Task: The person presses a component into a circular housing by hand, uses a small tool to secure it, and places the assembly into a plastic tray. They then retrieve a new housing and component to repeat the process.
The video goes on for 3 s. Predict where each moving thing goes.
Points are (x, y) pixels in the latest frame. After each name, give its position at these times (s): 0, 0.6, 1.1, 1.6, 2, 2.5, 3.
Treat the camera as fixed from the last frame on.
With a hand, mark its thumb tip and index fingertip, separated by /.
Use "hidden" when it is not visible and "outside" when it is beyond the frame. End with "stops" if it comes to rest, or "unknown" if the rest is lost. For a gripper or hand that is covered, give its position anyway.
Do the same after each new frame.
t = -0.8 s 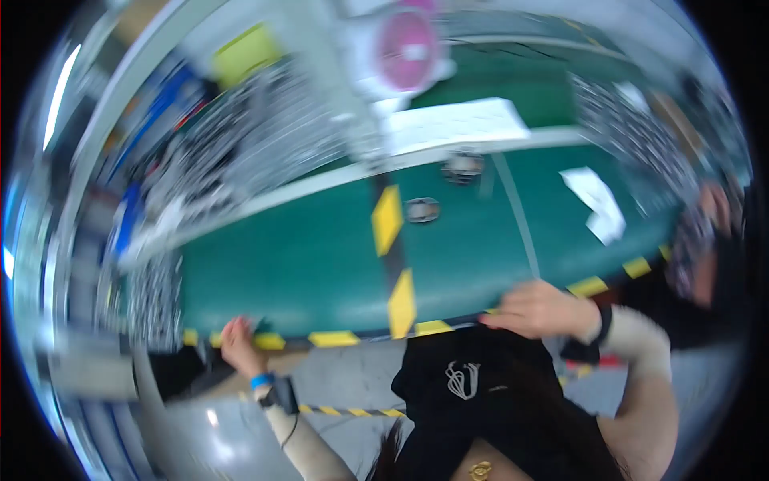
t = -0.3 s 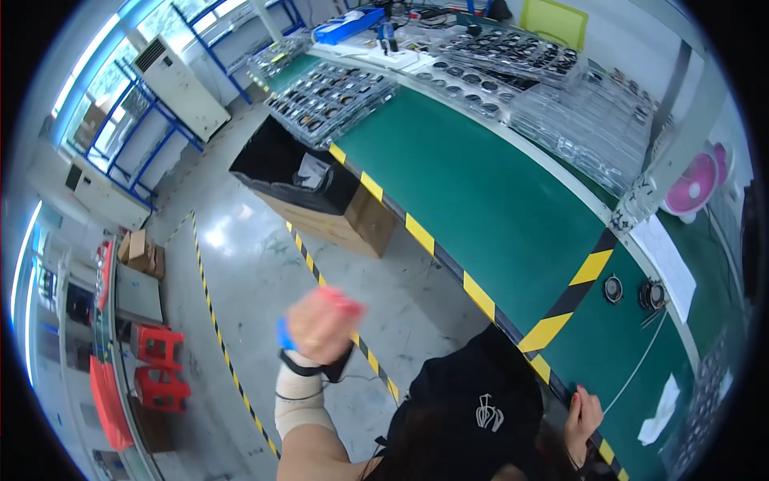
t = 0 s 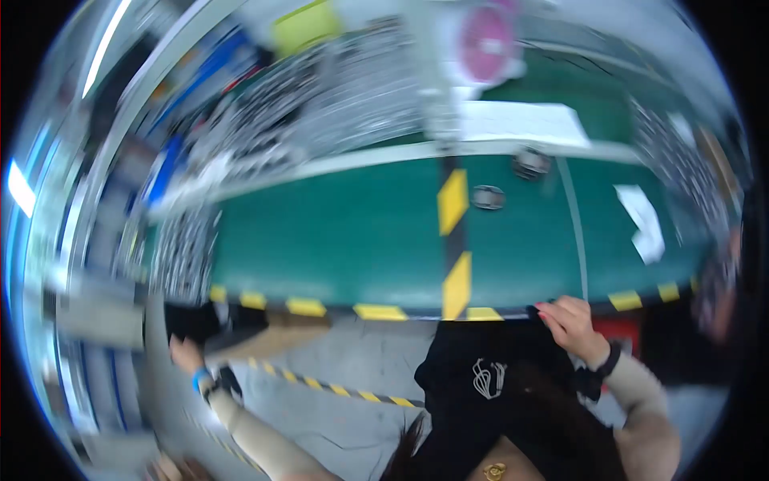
white cloth: (643, 221) (643, 221) (643, 221) (643, 221) (646, 184) (623, 242) (414, 279)
left hand: (191, 330)/(179, 323) (373, 288)/(379, 256) (326, 311)/(333, 285) (369, 298)/(367, 264) (368, 293)/(369, 263) (389, 276)/(392, 250) (384, 402)/(396, 391)
right hand: (544, 313)/(543, 306) (564, 396)/(552, 405) (540, 407)/(532, 407) (615, 326)/(625, 307) (620, 205)/(634, 185) (611, 278)/(607, 264) (427, 280)/(419, 273)

